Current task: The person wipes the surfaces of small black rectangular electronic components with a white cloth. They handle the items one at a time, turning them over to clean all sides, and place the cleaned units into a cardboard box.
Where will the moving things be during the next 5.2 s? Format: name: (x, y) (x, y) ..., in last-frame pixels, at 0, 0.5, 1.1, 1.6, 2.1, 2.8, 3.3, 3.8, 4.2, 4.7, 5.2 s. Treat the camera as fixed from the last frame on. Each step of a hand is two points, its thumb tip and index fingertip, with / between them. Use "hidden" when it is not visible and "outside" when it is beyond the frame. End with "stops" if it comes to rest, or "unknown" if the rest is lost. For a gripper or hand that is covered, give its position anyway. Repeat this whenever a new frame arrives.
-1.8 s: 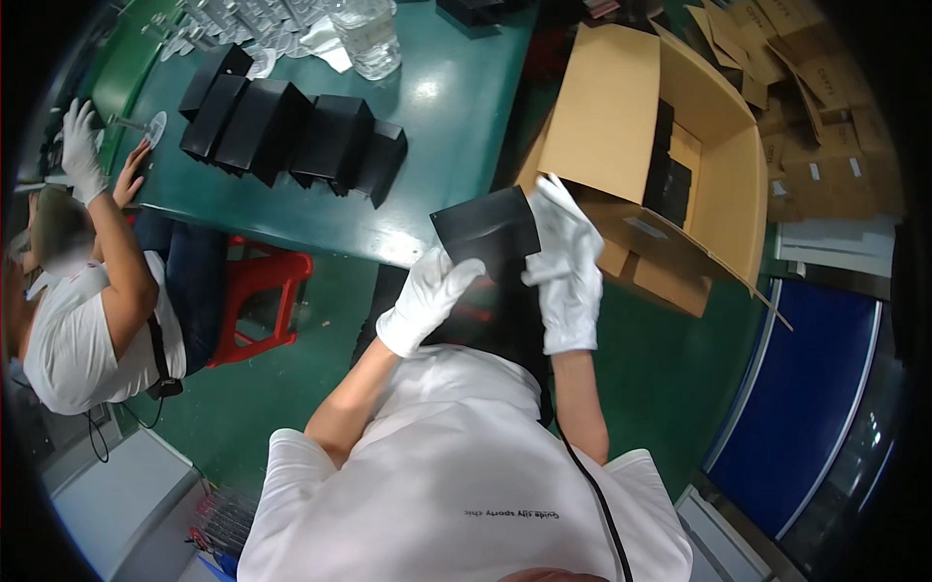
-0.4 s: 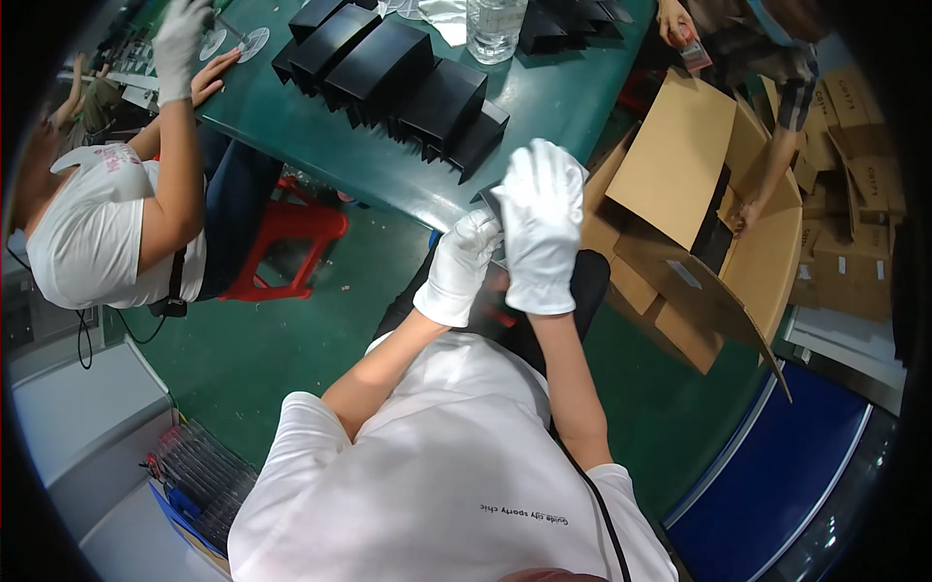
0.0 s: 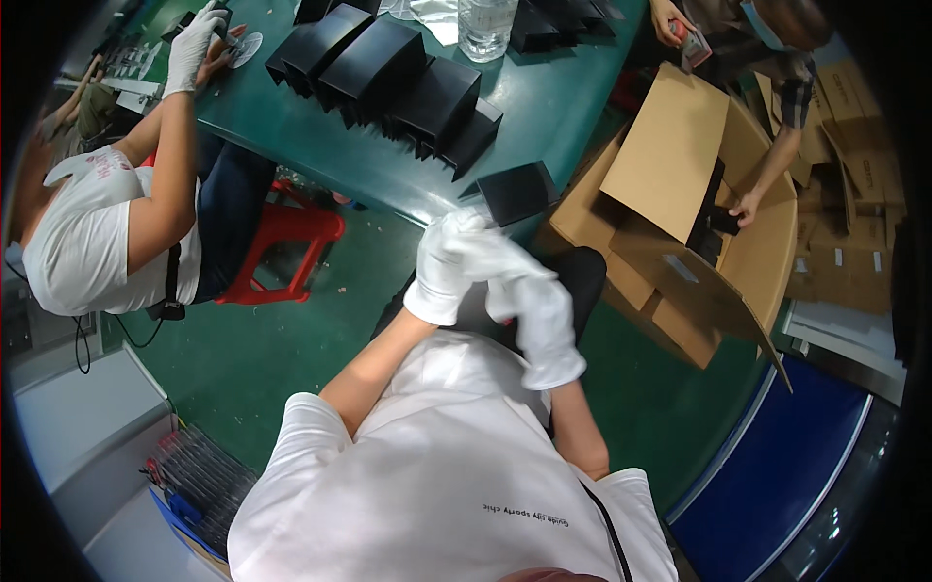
white wiping cloth: (488, 255) (530, 192) (557, 255) (506, 195) (426, 150) (401, 161) (523, 258) (624, 143) (505, 180) (590, 177) (561, 205)
black rectangular housing: (514, 194) (505, 200) (511, 163) (481, 145) (397, 98) (353, 67) stops
black rectangular housing: hidden hidden hidden hidden hidden (525, 31) (511, 20) (521, 161) (527, 159) (560, 218) (531, 199)
left hand: (488, 238)/(485, 214) (508, 241)/(518, 231) (498, 217)/(493, 214) (473, 199)/(466, 193) (403, 150)/(398, 145) (338, 113)/(331, 102) (519, 22)/(524, 51) (490, 168)/(500, 179) (493, 184)/(525, 189) (544, 248)/(549, 223) (515, 249)/(519, 221)
right hand: (502, 286)/(506, 254) (533, 223)/(532, 208) (600, 239)/(577, 228) (523, 164)/(509, 163) (437, 123)/(429, 118) (432, 133)/(422, 143) (572, 244)/(531, 233) (620, 155)/(620, 132) (484, 225)/(482, 196) (600, 235)/(597, 219) (510, 220)/(516, 192)

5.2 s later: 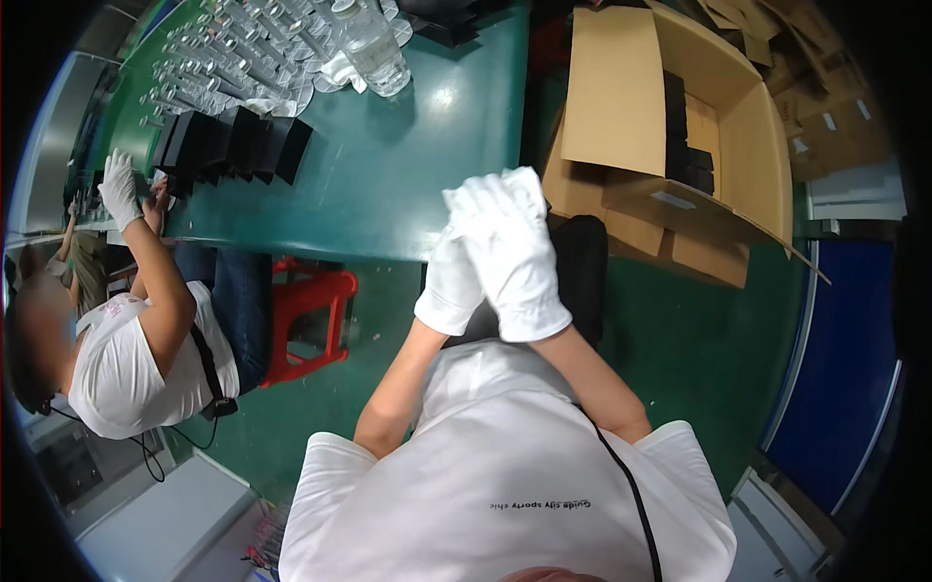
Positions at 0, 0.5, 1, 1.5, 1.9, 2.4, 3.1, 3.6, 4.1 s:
white wiping cloth: (510, 196) (534, 218) (420, 196) (515, 150) (481, 172) (504, 224) (539, 232) (566, 238) (447, 111)
black rectangular housing: (488, 199) (461, 193) (454, 165) (455, 193) (442, 171) (352, 155) (341, 146) stops
black rectangular housing: hidden hidden hidden hidden hidden hidden (459, 25) (450, 21) (435, 180)
left hand: (494, 251)/(488, 224) (485, 227)/(477, 214) (456, 228)/(444, 213) (445, 224)/(452, 207) (446, 210)/(450, 201) (361, 175)/(352, 188) (481, 57)/(433, 39) (437, 41)/(419, 13) (409, 208)/(396, 192)
right hand: (468, 230)/(463, 202) (563, 234)/(556, 204) (404, 244)/(398, 218) (510, 195)/(505, 170) (473, 185)/(485, 174) (521, 200)/(488, 211) (566, 240)/(556, 234) (588, 215)/(567, 210) (449, 136)/(441, 111)

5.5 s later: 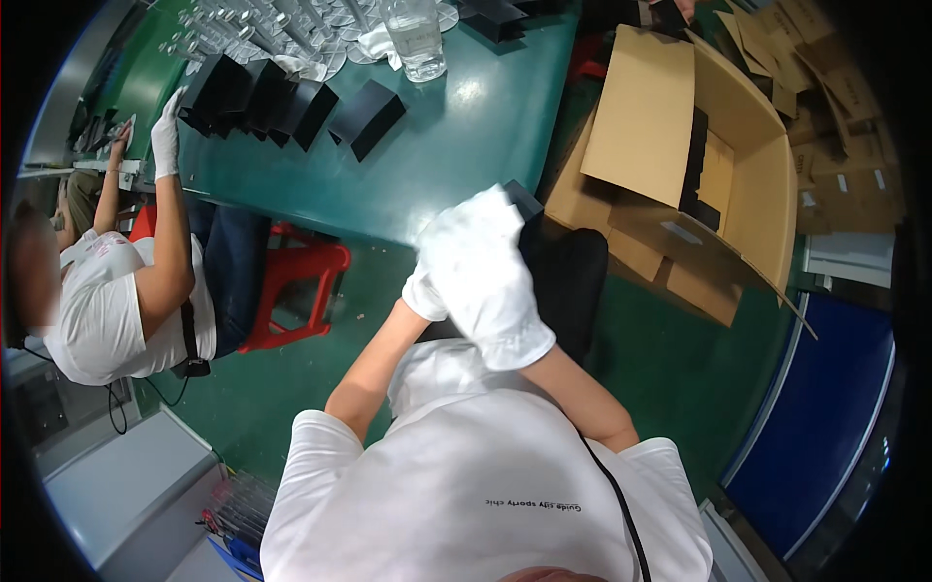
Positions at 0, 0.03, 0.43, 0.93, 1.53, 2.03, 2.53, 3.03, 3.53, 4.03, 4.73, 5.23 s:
white wiping cloth: (469, 233) (455, 241) (560, 154) (402, 274) (435, 172) (541, 230) (559, 282) (543, 270) (538, 289) (569, 103) (548, 253) (557, 179)
black rectangular housing: (520, 204) (512, 204) (470, 195) (468, 197) (474, 190) (479, 183) (410, 147) (353, 130) stops
black rectangular housing: hidden hidden hidden hidden hidden hidden hidden (490, 14) (480, 11) (489, 149) (483, 162) (526, 211)
left hand: (492, 256)/(487, 236) (497, 256)/(488, 236) (478, 235)/(461, 212) (443, 259)/(438, 238) (456, 223)/(455, 216) (479, 218)/(483, 204) (422, 173)/(398, 178) (362, 167)/(335, 161) (483, 10)/(502, 26) (461, 167)/(480, 173) (444, 174)/(469, 157) (511, 240)/(515, 220)
right hand: (448, 256)/(440, 232) (434, 270)/(425, 249) (551, 181)/(558, 158) (424, 287)/(408, 259) (446, 205)/(439, 193) (529, 221)/(520, 201) (584, 248)/(562, 252) (549, 268)/(540, 264) (558, 261)/(542, 267) (584, 118)/(570, 81) (579, 240)/(575, 223) (581, 204)/(558, 178)

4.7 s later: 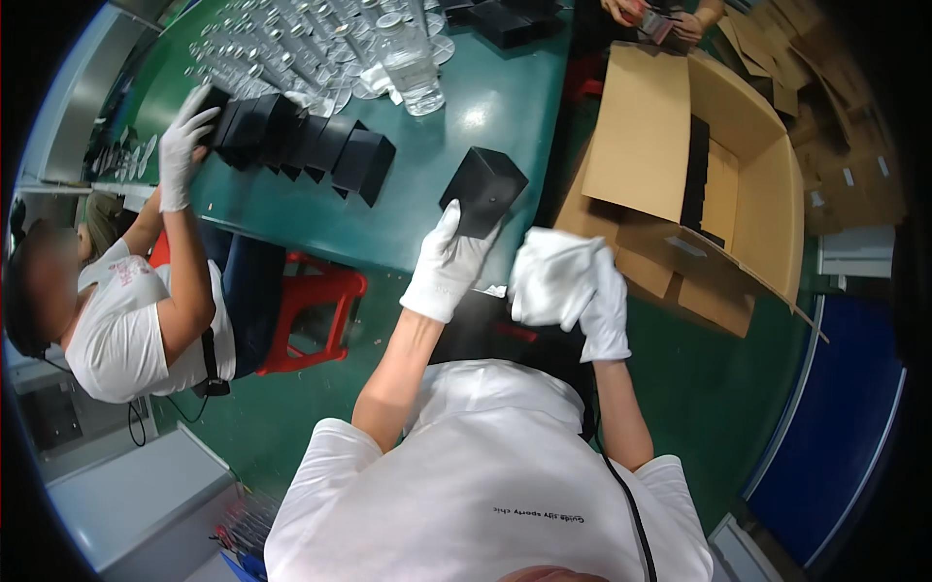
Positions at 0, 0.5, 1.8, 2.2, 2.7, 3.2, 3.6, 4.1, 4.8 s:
white wiping cloth: (552, 276) (557, 204) (444, 219) (549, 204) (440, 198) (424, 317) (485, 306) (519, 300) (532, 298)
black rectangular housing: (484, 191) (523, 237) (484, 200) (451, 220) (445, 210) (440, 201) (406, 183) (396, 195) (417, 154)
left hand: (450, 203)/(474, 185) (515, 264)/(518, 245) (466, 256)/(450, 236) (460, 248)/(460, 232) (459, 256)/(458, 244) (442, 234)/(443, 221) (411, 213)/(402, 214) (404, 229)/(379, 219) (553, 87)/(566, 92)
right hand: (582, 262)/(578, 246) (580, 227)/(558, 202) (417, 274)/(412, 238) (599, 184)/(564, 165) (424, 247)/(420, 201) (448, 332)/(421, 313) (511, 316)/(505, 311) (569, 256)/(520, 260) (569, 282)/(541, 275)

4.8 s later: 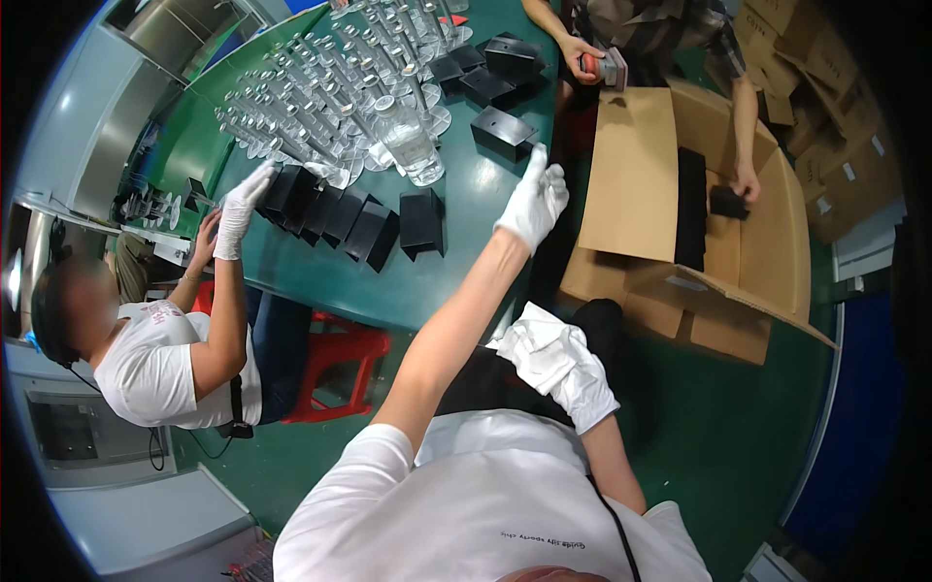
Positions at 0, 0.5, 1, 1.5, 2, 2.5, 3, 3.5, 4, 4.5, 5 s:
white wiping cloth: (536, 349) (590, 250) (485, 273) (558, 269) (481, 308) (557, 229) (460, 291) (514, 361) (562, 301) (505, 319) (528, 343)
black rectangular housing: (504, 132) (498, 204) (490, 244) (529, 295) (532, 280) (467, 271) (463, 266) (465, 295) (479, 311) (477, 299) (378, 238)
left hand: (538, 149)/(550, 152) (497, 215)/(503, 233) (500, 292)/(492, 263) (536, 326)/(532, 297) (525, 314)/(505, 292) (481, 315)/(475, 295) (413, 302)/(442, 288) (427, 341)/(454, 341) (477, 313)/(497, 281) (479, 317)/(467, 273) (360, 232)/(370, 216)
right hand: (569, 332)/(544, 327) (605, 256)/(601, 243) (470, 328)/(460, 292) (583, 283)/(567, 263) (463, 325)/(454, 289) (562, 252)/(563, 241) (445, 342)/(431, 319) (537, 353)/(529, 344) (589, 310)/(587, 293) (521, 347)/(513, 331) (547, 342)/(532, 340)

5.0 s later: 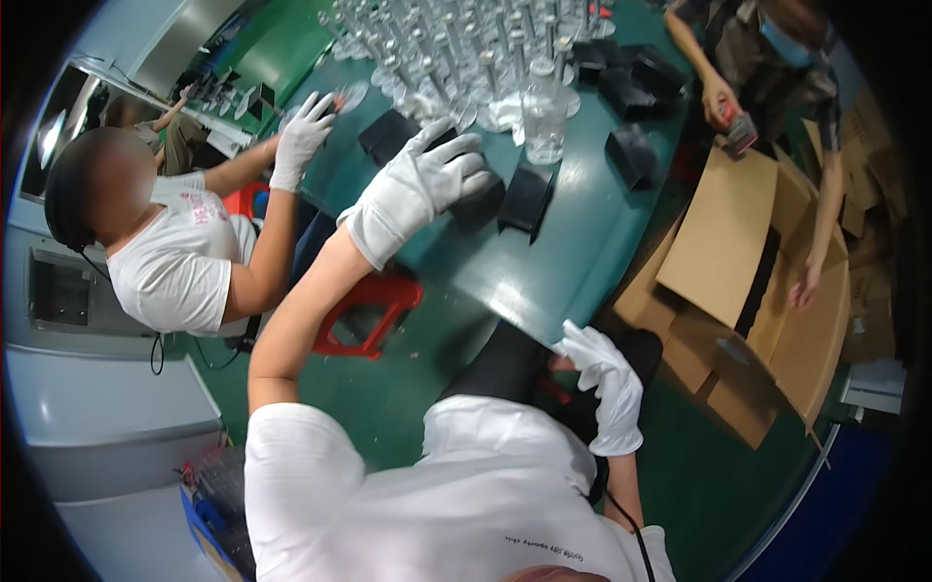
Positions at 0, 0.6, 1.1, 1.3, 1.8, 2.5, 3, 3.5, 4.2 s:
white wiping cloth: (585, 356) (589, 358) (596, 363) (644, 312) (580, 188) (567, 315) (623, 292) (595, 284) (656, 275)
black rectangular housing: (633, 157) (633, 157) (636, 154) (616, 184) (602, 210) (579, 251) (590, 312) (564, 320) (562, 286)
left hand: (462, 188)/(480, 176) (490, 196)/(537, 160) (628, 173)/(621, 125) (590, 199)/(599, 149) (539, 285)/(556, 278) (556, 251)/(585, 253) (599, 348)/(595, 302) (575, 340)/(584, 316) (559, 324)/(562, 293)
right hand: (605, 362)/(589, 355) (615, 361)/(604, 350) (636, 348)/(609, 331) (675, 320)/(663, 296) (562, 222)/(567, 189) (564, 351)/(565, 326) (653, 303)/(628, 274) (578, 308)/(580, 278) (676, 280)/(663, 258)

